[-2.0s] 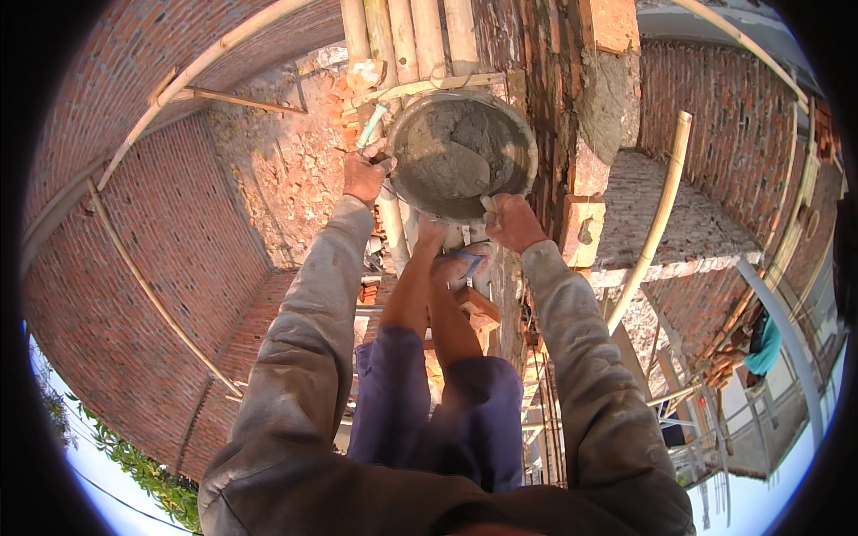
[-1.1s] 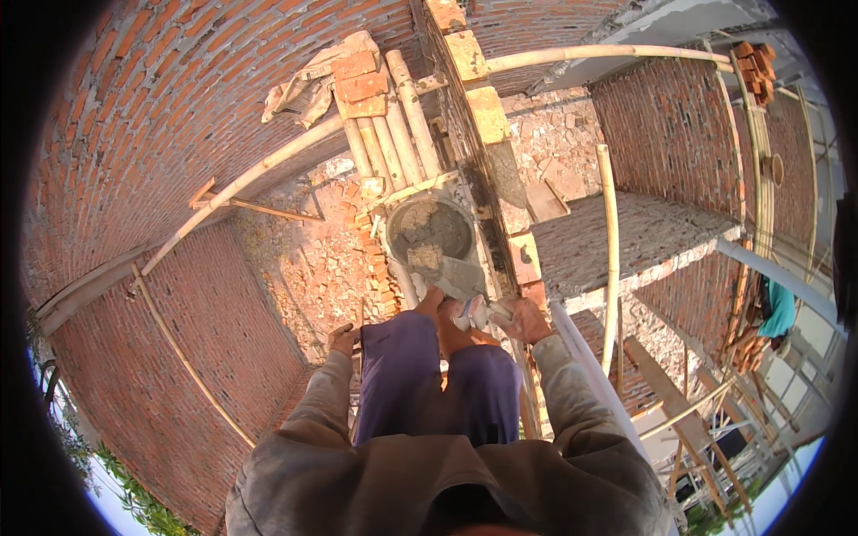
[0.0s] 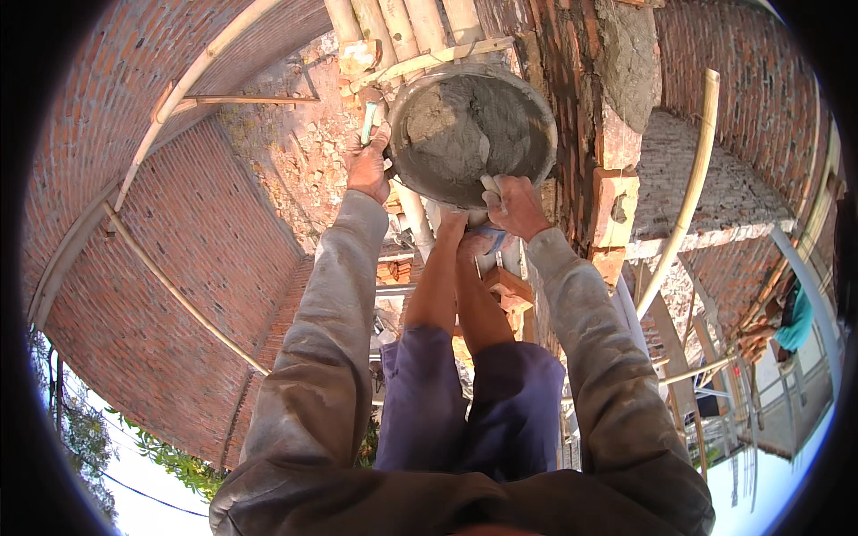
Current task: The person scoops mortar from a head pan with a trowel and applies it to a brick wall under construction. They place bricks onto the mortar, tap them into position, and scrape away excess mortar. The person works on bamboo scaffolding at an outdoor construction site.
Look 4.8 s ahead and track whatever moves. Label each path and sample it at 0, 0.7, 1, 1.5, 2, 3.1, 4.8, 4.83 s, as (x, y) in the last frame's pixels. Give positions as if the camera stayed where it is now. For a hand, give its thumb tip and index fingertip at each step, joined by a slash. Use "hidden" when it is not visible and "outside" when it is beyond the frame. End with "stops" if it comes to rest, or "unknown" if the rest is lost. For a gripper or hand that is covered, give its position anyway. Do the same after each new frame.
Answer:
steel trowel with wooden handle: (472, 155) (490, 203) (615, 262) (626, 216) (650, 205) (631, 257) (627, 44) (626, 56)
left hand: (387, 127)/(378, 131) (364, 167)/(367, 160) (531, 149)/(537, 130) (580, 132)/(583, 121) (590, 134)/(594, 121) (584, 136)/(587, 119) (531, 231)/(534, 215) (532, 229)/(534, 213)
right hand: (488, 198)/(493, 193) (534, 268)/(539, 260) (625, 336)/(635, 325) (601, 265)/(625, 245) (619, 258)/(651, 226) (609, 355)/(619, 334) (710, 120)/(711, 102) (709, 132)/(709, 112)

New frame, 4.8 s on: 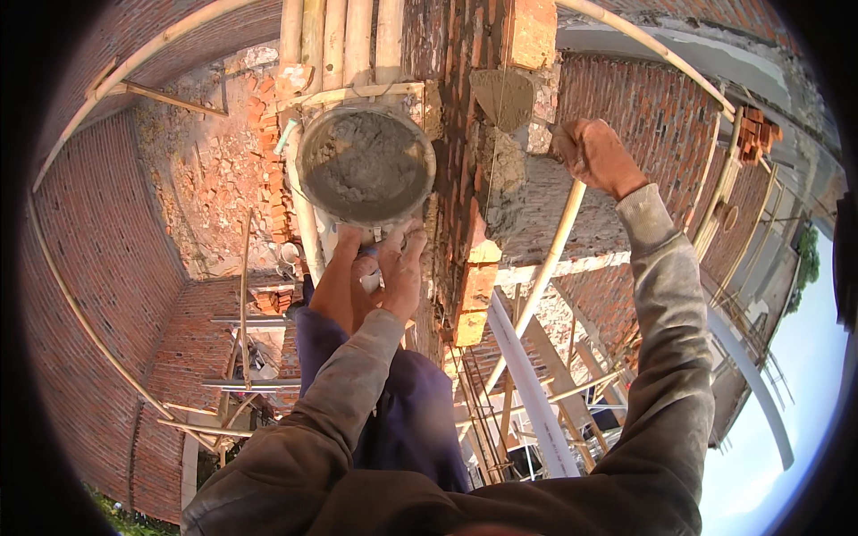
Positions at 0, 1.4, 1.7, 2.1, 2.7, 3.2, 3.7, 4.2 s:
steel trowel with wooden handle: (511, 105) (461, 201) (460, 209) (459, 194) (401, 141) (417, 162) (389, 185) (384, 199)
round grey mortar bucket: (366, 165) (366, 165) (366, 165) (366, 165) (366, 165) (366, 165) (383, 167) (390, 184)
left hand: (418, 233)/(420, 222) (399, 236)/(398, 217) (399, 231)/(396, 214) (392, 219)/(392, 212) (373, 221)/(375, 214) (295, 174)/(257, 182) (328, 162)/(312, 163) (339, 205)/(330, 197)
right hand: (570, 161)/(573, 147) (449, 206)/(437, 220) (437, 235)/(434, 248) (440, 211)/(439, 227) (400, 201)/(408, 184) (409, 219)/(420, 207) (399, 229)/(406, 220) (386, 238)/(393, 233)

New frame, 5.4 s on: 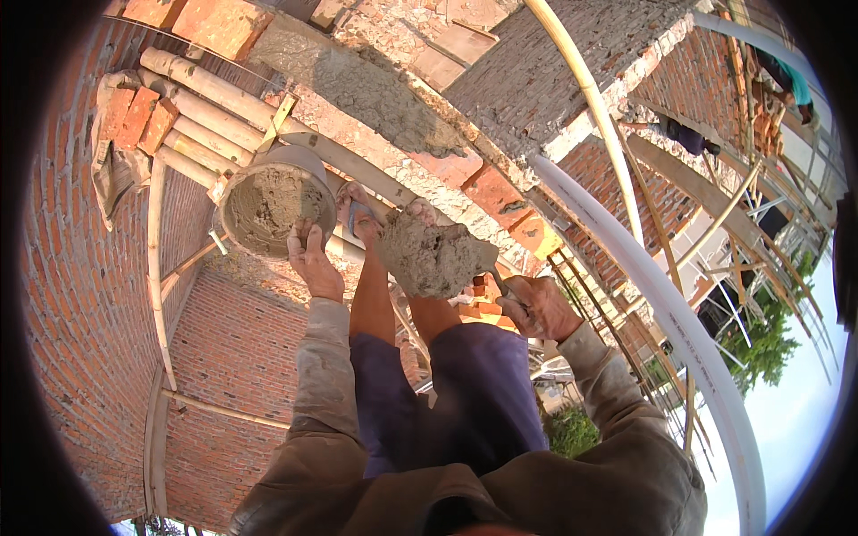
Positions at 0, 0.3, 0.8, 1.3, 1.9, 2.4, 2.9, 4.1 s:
steel trowel with wooden handle: (456, 261) (530, 230) (502, 308) (388, 275) (341, 243) (551, 145) (521, 154) (541, 161)
left hand: (312, 226)/(302, 216) (432, 198)/(433, 195) (410, 227)/(419, 217) (263, 288)/(275, 280) (297, 281)/(295, 272) (487, 212)/(454, 202) (494, 184)/(447, 175) (468, 190)/(459, 178)
right hand: (502, 303)/(505, 291) (562, 287)/(569, 282) (528, 359)/(532, 355) (439, 320)/(440, 308) (405, 313)/(400, 290) (580, 202)/(573, 192) (563, 177)/(555, 166) (574, 187)/(566, 174)

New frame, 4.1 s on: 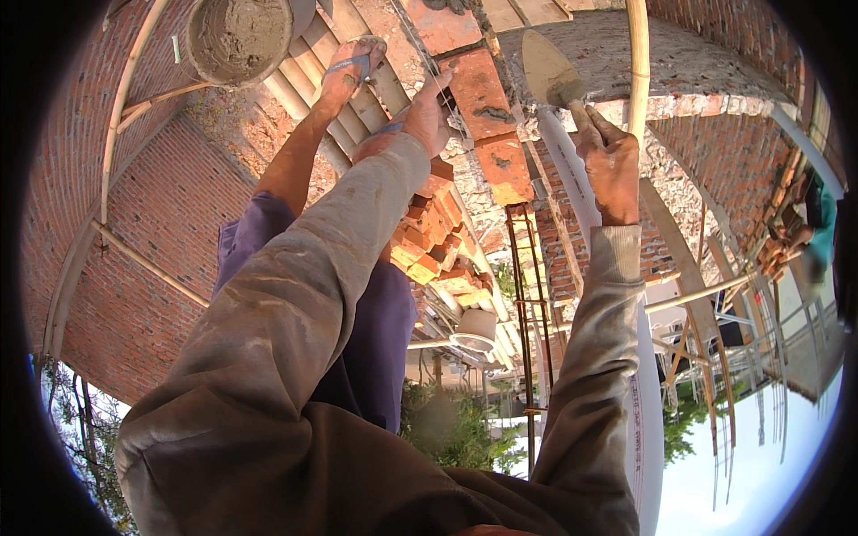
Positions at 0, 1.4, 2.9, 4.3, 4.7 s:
steel trowel with wooden handle: (555, 78) (461, 179) (373, 334) (252, 9) outside
round grey mortar bucket: (241, 36) (241, 36) (241, 36) (287, 31) (297, 26)
left hand: (451, 72)/(451, 69) (200, 103)/(198, 79) outside (210, 52)/(212, 54) (232, 51)/(220, 54)
right hand: (582, 126)/(578, 110) (434, 285)/(449, 270) (338, 343)/(330, 339) (271, 50)/(269, 42) (326, 19)/(324, 11)

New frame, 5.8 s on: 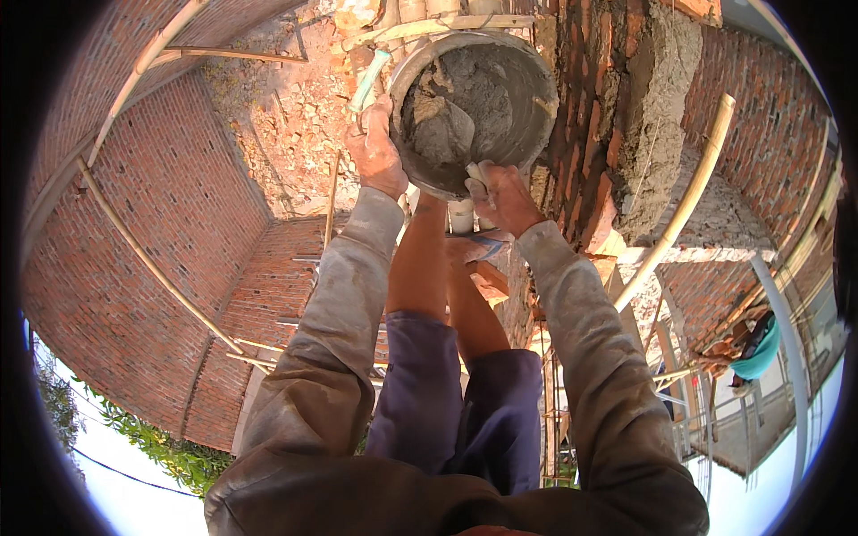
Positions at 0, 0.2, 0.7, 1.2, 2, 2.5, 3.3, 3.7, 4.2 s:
steel trowel with wooden handle: (459, 131) (456, 139) (487, 218) (629, 313) (594, 298) (578, 265) (611, 321) (636, 281) (660, 313)
round grey mortar bucket: (472, 115) (463, 111) (407, 107) stops
left hand: (380, 107)/(394, 104) (364, 96)/(369, 93) (304, 142)/(304, 139) (561, 211)/(562, 214) (591, 222)/(590, 225) (593, 217)/(591, 237) (571, 225)/(581, 237) (563, 230)/(574, 232) (565, 228)/(571, 221)
right hand: (470, 184)/(478, 180) (476, 199)/(482, 196) (521, 295)/(527, 271) (605, 368)/(619, 355) (562, 341)/(556, 328) (549, 305)/(529, 304) (602, 366)/(598, 368) (647, 320)/(651, 321) (658, 372)/(662, 360)

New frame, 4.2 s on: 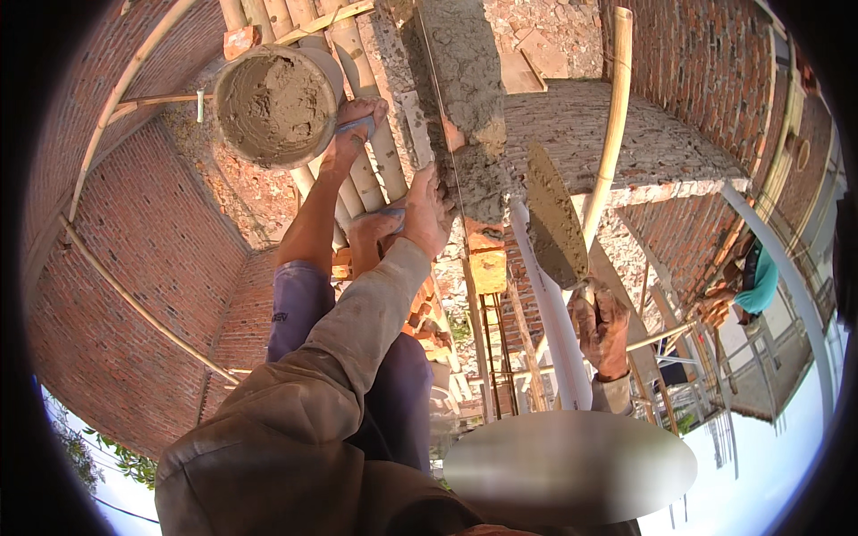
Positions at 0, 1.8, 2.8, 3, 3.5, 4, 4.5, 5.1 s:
steel trowel with wooden handle: (558, 228) (551, 41) (515, 203) (508, 220) (505, 317) (497, 330) (458, 371) (428, 343)
round grey mortar bucket: (276, 106) (276, 106) (276, 106) (276, 106) (276, 106) (276, 106) (276, 106) (255, 95)
left hand: (425, 165)/(446, 163) (339, 177)/(354, 169) (393, 166)/(394, 158) (393, 167)/(392, 158) (245, 149)/(240, 143) (206, 110)/(185, 103) (201, 99)/(194, 106) (205, 109)/(197, 119)
right hand: (578, 299)/(578, 284) (524, 101)/(526, 119) (489, 263)/(493, 275) (481, 284)/(484, 294) (496, 351)/(487, 367) (467, 374)/(467, 382) (423, 410)/(420, 422) (397, 388)/(395, 395)

